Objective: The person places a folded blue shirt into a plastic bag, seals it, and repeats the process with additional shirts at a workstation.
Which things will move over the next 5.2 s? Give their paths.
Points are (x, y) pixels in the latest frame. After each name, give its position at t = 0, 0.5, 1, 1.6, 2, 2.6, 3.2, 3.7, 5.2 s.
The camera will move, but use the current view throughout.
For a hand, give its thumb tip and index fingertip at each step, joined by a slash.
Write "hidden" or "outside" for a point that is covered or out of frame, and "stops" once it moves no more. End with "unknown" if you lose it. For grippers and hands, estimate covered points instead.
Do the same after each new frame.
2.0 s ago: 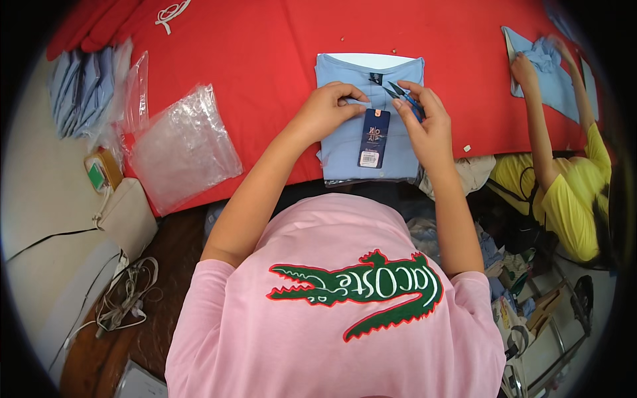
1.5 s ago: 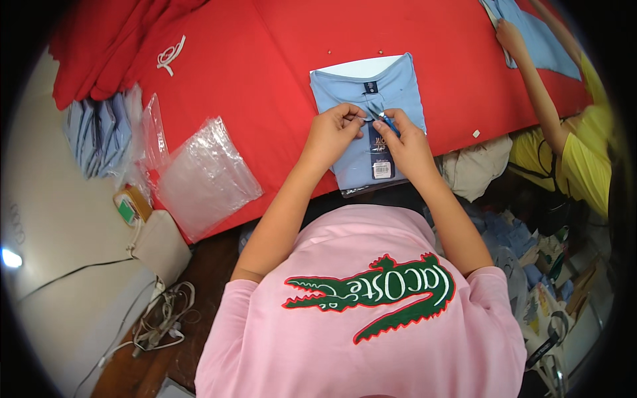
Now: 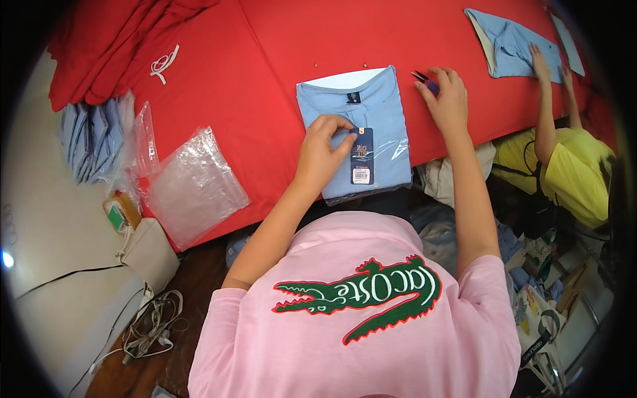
clear plastic bag: (364, 167) (362, 163) (364, 170) (364, 173) (365, 170) (371, 186) (364, 159) (358, 192) (375, 177)
left hand: (353, 139)/(347, 129) (376, 138)/(374, 127) (348, 143)/(341, 134) (369, 168)/(350, 127) (370, 151)/(357, 119) (367, 173)/(360, 148) (334, 145)/(331, 142) (314, 196)/(314, 194) (326, 167)/(321, 168)
right hand: (422, 82)/(430, 73) (396, 119)/(396, 112) (450, 79)/(455, 69) (388, 142)/(387, 135) (388, 144)/(386, 138) (398, 167)/(397, 163) (394, 107)/(389, 102) (388, 168)/(382, 163) (394, 134)/(396, 127)

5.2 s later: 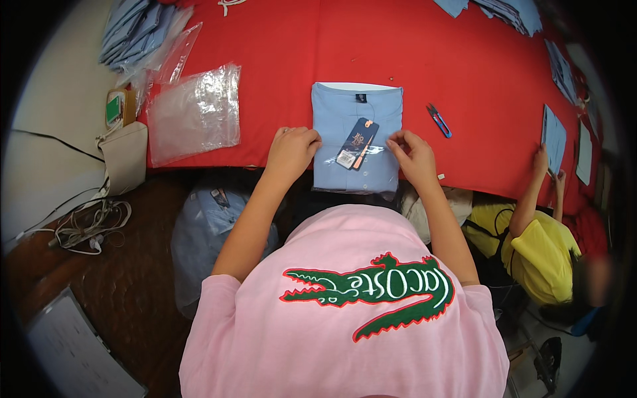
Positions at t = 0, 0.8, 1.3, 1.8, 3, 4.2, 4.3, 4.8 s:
folded light blue shirt with hang tag: (356, 137) (356, 137) (356, 137) (352, 137) (353, 137) (352, 145) (351, 143) (335, 10)
clear plastic bag: (356, 171) (352, 169) (349, 164) (352, 155) (355, 144) (353, 137) (353, 136) (335, 18)
left hand: (319, 143)/(315, 142) (318, 144)/(314, 139) (318, 135)/(320, 127) (316, 123)/(314, 124) (337, 134)/(337, 121) (321, 83)/(318, 89) (319, 77)/(315, 81) (277, 81)/(280, 67)
right hand: (389, 144)/(393, 140) (387, 161)/(390, 155) (388, 161)/(390, 155) (390, 136)/(392, 131) (368, 104)/(371, 103) (391, 94)/(395, 96) (396, 86)/(399, 86) (397, 85)/(399, 81)

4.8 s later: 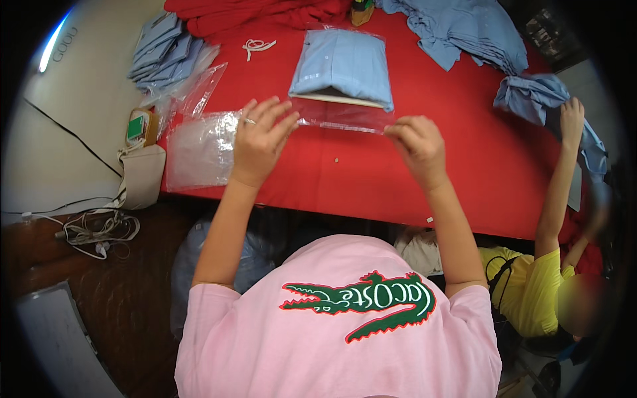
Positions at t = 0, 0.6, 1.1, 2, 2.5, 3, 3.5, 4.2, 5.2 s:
folded light blue shirt with hang tag: (342, 68) (340, 111) (347, 102) (346, 124) (346, 124) (346, 124) (346, 124) (338, 126) (342, 115)
clear plastic bag: (342, 77) (333, 113) (340, 107) (333, 115) (332, 120) (325, 133) (316, 126) (329, 122) (336, 113)
left hand: (292, 129)/(295, 117) (332, 157)/(349, 133) (343, 144)/(352, 132) (349, 123)/(359, 105) (315, 165)/(334, 143) (286, 189)/(285, 184) (290, 164)/(291, 158) (304, 127)/(298, 118) (352, 124)/(358, 107)
right hand: (392, 136)/(393, 132) (346, 196)/(339, 178) (325, 198)/(330, 180) (350, 127)/(364, 106) (338, 173)/(342, 147) (350, 206)/(350, 198) (364, 184)/(367, 184) (370, 146)/(378, 145) (356, 164)/(344, 148)

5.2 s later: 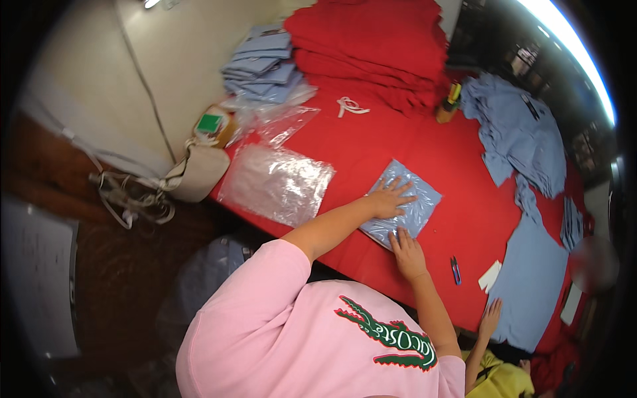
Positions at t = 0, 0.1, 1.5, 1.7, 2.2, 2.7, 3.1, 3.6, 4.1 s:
folded light blue shirt with hang tag: (400, 204) (396, 202) (252, 51) stops
clear plastic bag: (400, 204) (396, 202) (252, 51) stops
clear plastic bag: hidden hidden (275, 189) (275, 189) (263, 186) (263, 181) (343, 216) (313, 203) (358, 236)
left hand: (404, 213)/(413, 199) (404, 215)/(407, 201) (282, 172)/(274, 147) (286, 219)/(284, 193) (276, 196)/(277, 188) (273, 180)/(270, 175) (289, 198)/(295, 184) (347, 225)/(362, 212) (319, 203)/(329, 183)
right hand: (396, 249)/(391, 232) (399, 243)/(393, 231) (340, 216)/(344, 210) (323, 210)/(325, 201) (302, 186)/(309, 178) (304, 186)/(307, 179) (387, 255)/(391, 248) (342, 199)/(365, 178) (413, 246)/(413, 247)

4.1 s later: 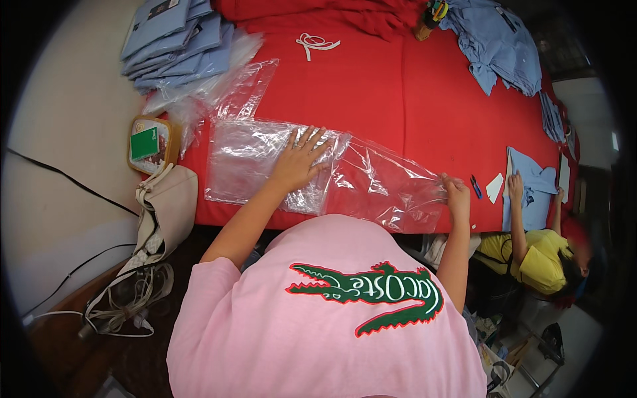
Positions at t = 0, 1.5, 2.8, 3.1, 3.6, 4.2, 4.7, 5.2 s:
clear plastic bag: (383, 184) (407, 169) (407, 168) (405, 171) (409, 172) (405, 172) (412, 175) (409, 176)
left hand: (330, 165)/(331, 137) (571, 327)/(552, 338) unknown
right hand: (441, 179)/(438, 178) (400, 214)/(397, 208) (419, 201)/(418, 201) stops

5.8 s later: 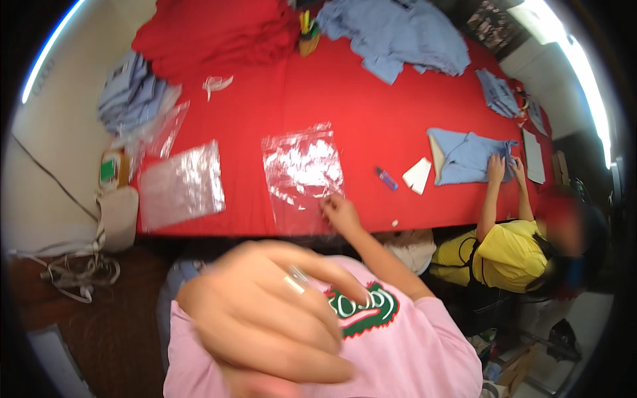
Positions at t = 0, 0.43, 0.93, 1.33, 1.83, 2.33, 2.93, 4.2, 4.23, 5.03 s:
clear plastic bag: (305, 180) (305, 182) (313, 179) (325, 170) (274, 191) (312, 202) (349, 229) (341, 255) (343, 255) (317, 269)
right hand: (326, 202)/(327, 204) (315, 157)/(316, 153) (274, 156)/(279, 146) (302, 177)/(298, 167) (291, 186)/(288, 187) (370, 212)/(363, 203) (401, 244)/(408, 238) (402, 236)/(378, 235) (402, 228)/(379, 225) (349, 262)/(345, 262)

